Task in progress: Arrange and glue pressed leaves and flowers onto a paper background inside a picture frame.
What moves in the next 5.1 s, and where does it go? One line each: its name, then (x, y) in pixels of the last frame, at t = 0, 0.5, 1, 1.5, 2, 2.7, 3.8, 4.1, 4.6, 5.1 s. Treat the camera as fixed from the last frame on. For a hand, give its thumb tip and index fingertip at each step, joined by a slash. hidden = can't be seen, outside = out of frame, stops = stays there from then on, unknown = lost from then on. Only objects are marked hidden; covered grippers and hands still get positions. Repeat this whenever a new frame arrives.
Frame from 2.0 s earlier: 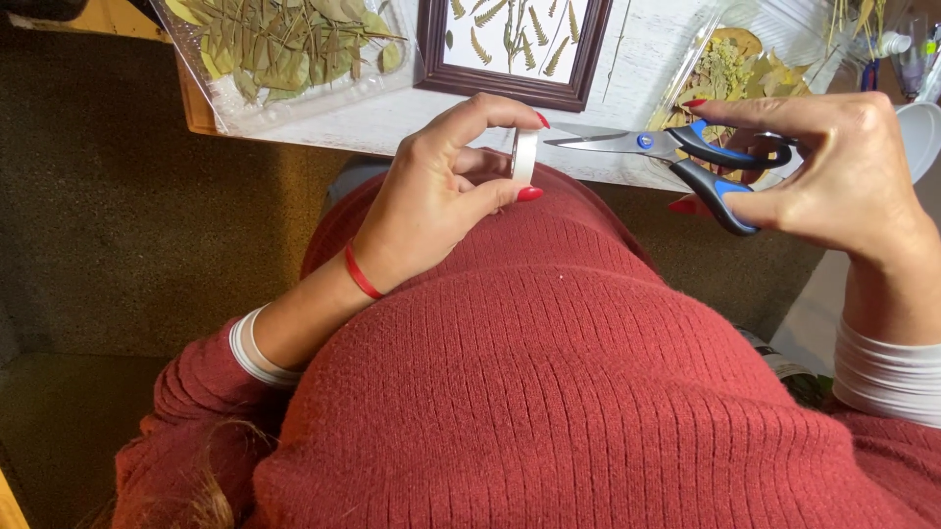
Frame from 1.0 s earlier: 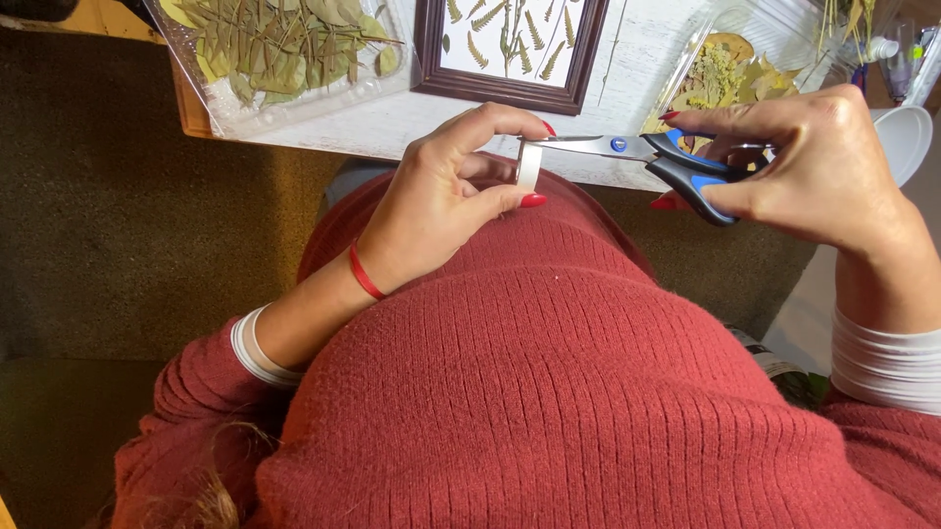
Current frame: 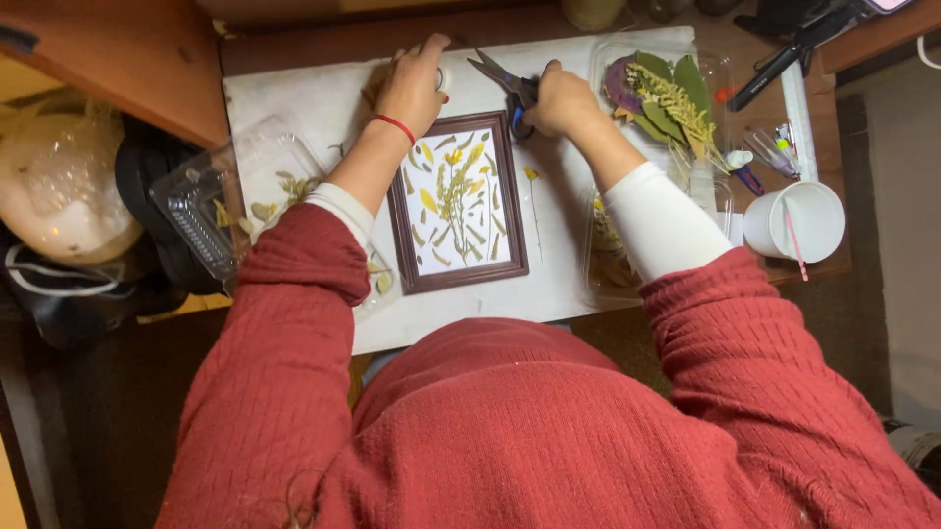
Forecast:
blue and black scissors: (515, 90) (513, 81) (536, 99) stops
small white tape roll: (437, 79) (454, 79) (457, 83) (463, 90) hidden hidden hidden hidden hidden hidden
curved metal tweezers: hidden hidden (552, 95) (541, 154) (528, 150) (517, 161) (504, 166) stops
left hand: (443, 96)/(449, 40) (459, 97)/(456, 52) (465, 97)/(476, 66) (447, 156)/(462, 129) (424, 163)/(436, 134) (424, 174)/(429, 144) (410, 182)/(417, 157) (405, 182)/(412, 161) (412, 178)/(412, 152) (417, 179)/(418, 155)
right hand: (524, 121)/(556, 76) (524, 112)/(544, 74) (506, 94)/(494, 106) (482, 142)/(462, 138) (466, 143)/(451, 143) (455, 153)/(438, 152) (445, 157)/(428, 164) (443, 158)/(427, 168) (449, 157)/(434, 162) (455, 152)/(440, 152)

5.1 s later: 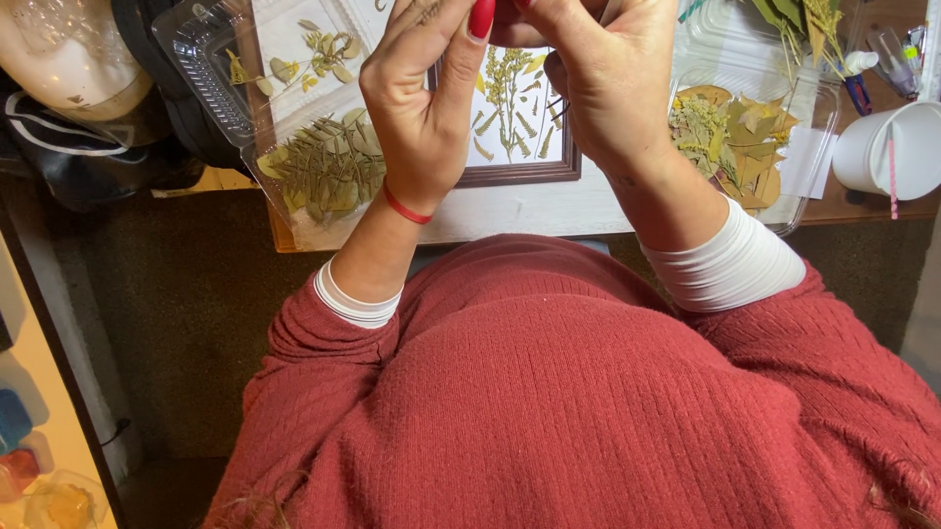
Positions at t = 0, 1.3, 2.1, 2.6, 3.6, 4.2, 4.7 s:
curved metal tweezers: (609, 12) hidden (700, 18) (705, 4) outside (739, 4) outside
left hand: (478, 23)/outside (397, 88)/(443, 79) (341, 86)/(411, 77) (344, 135)/(380, 120) (609, 17)/outside outside unknown
right hand: outside outside outside outside (638, 16)/outside outside/(713, 0) (682, 7)/outside

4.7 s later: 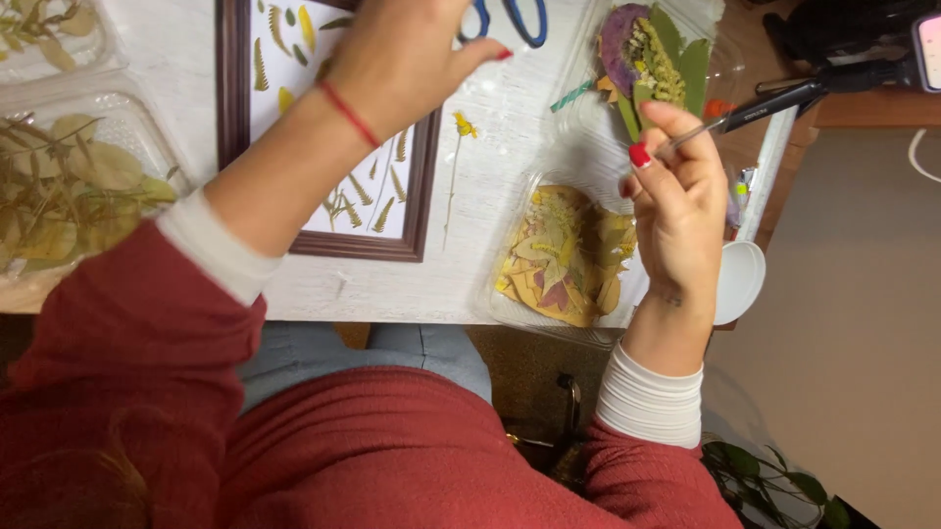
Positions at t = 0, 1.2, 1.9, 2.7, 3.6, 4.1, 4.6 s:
curved metal tweezers: (673, 144) outside (354, 27) (334, 31) outside hidden hidden
yellow pressed petal: (285, 100) (285, 100) (285, 100) (312, 119) (450, 28) outside outside
right hand: (638, 157)/(651, 115) (390, 1)/(386, 2) (346, 37)/(347, 19) (328, 38)/(338, 23) outside outside unknown

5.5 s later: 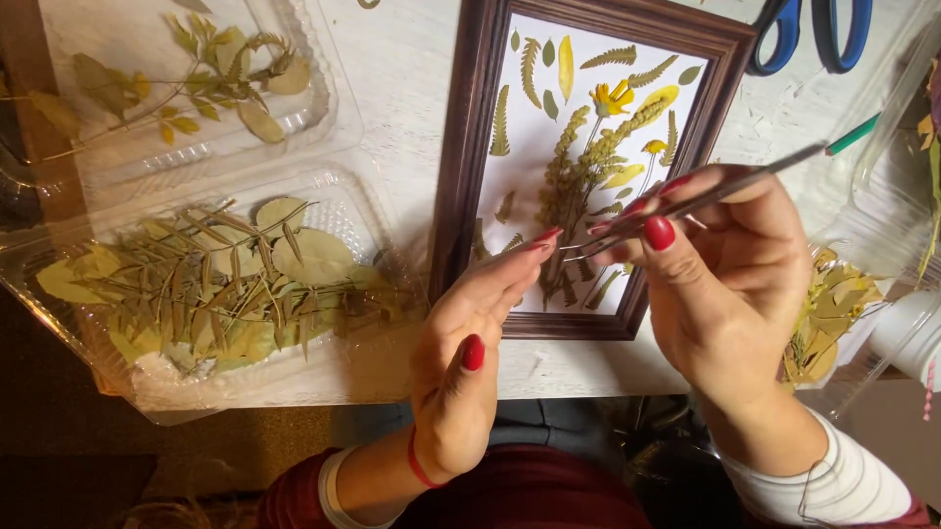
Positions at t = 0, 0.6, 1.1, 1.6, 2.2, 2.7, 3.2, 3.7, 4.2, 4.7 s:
curved metal tweezers: (691, 203) (669, 226) (669, 232) (669, 256) (638, 84) (696, 85) (658, 142) (648, 178) (675, 64) (576, 64)
small piece of clear tape: (553, 247) (546, 251) (551, 263) hidden hidden hidden (521, 230) (520, 253) (527, 206) (534, 161)
left hand: (473, 336)/(526, 260) (474, 344)/(520, 260) (479, 339)/(528, 270) (426, 340)/(491, 236) (528, 337)/(514, 274) (466, 299)/(505, 247) (428, 295)/(486, 250) (440, 298)/(485, 240) (559, 373)/(529, 283) (596, 364)/(580, 255)
right hand: (663, 229)/(685, 210) (636, 245)/(657, 237) (632, 245)/(660, 244) (636, 262)/(662, 261) (617, 115)/(632, 108) (666, 122)/(691, 94) (607, 183)/(647, 139) (600, 203)/(646, 174) (665, 76)/(697, 63) (568, 104)/(572, 63)

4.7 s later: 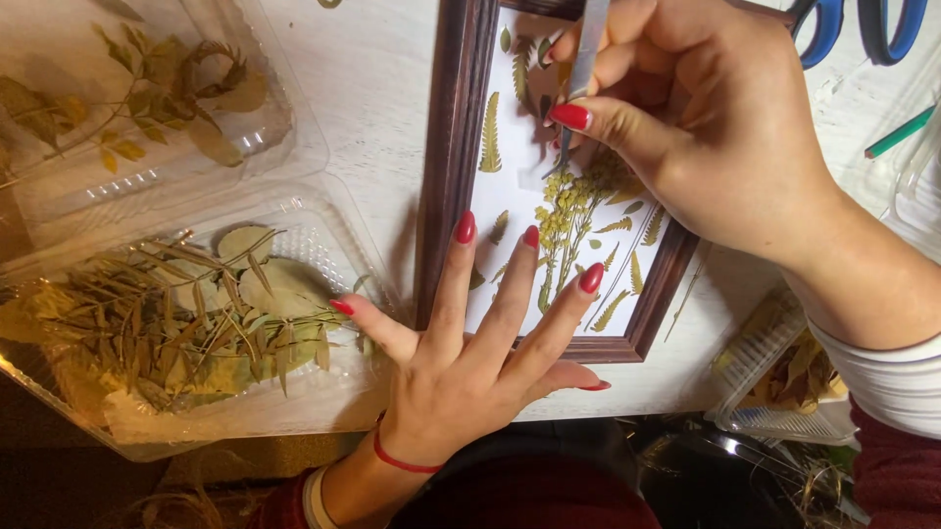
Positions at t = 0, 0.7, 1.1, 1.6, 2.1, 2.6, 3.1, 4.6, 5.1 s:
curved metal tweezers: (582, 66) (558, 83) (555, 84) (559, 86) (603, 86) (599, 111) outside outside outside
yellow pressed petal: hidden hidden hidden hidden hidden hidden outside outside (666, 77)
small piece of clear tape: (534, 176) (522, 193) (519, 194) (518, 192) (518, 192) (518, 192) hidden hidden hidden
left hand: (601, 387)/(585, 276) (616, 382)/(580, 241) (615, 379)/(576, 233) (618, 379)/(574, 234) (617, 376)/(568, 232) (626, 380)/(562, 233) (753, 368)/(714, 191) (801, 137)/outside (483, 289)/(416, 173)
right hand: (573, 110)/(577, 66) (558, 123)/(549, 76) (560, 125)/(554, 72) (555, 131)/(554, 87) (586, 120)/(611, 93) (576, 145)/(603, 117) outside outside outside

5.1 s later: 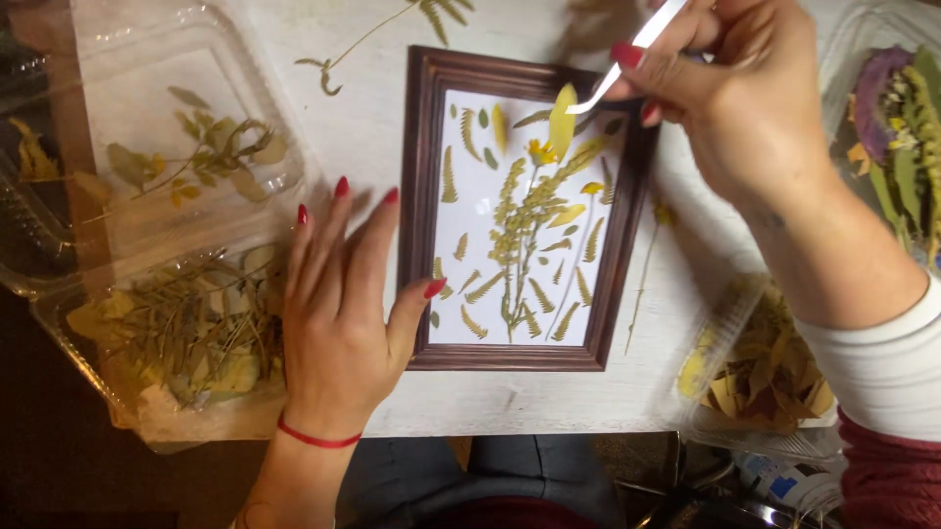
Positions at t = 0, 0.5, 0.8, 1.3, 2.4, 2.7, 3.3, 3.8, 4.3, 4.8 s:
curved metal tweezers: (635, 47) (554, 121) (555, 119) (544, 119) (542, 122) (546, 117) (528, 296) (507, 282) (514, 269) (512, 282)
yellow pressed petal: (562, 122) (490, 203) (491, 201) (479, 195) (481, 193) (484, 196) (500, 204) (495, 197) (499, 199) (504, 201)
left hand: (447, 282)/(392, 195) (475, 312)/(446, 243) (498, 308)/(476, 237) (520, 321)/(490, 228) (537, 335)/(490, 227) (540, 337)/(489, 226) (545, 463)/(504, 362) (542, 464)/(511, 369) stops
right hand: (631, 48)/(645, 35) (535, 142)/(549, 109) (534, 143)/(551, 107) (524, 142)/(544, 109) (521, 143)/(539, 113) (530, 133)/(556, 101) (530, 292)/(551, 274) (515, 286)/(520, 262) (516, 276)/(527, 256) (511, 290)/(535, 275)

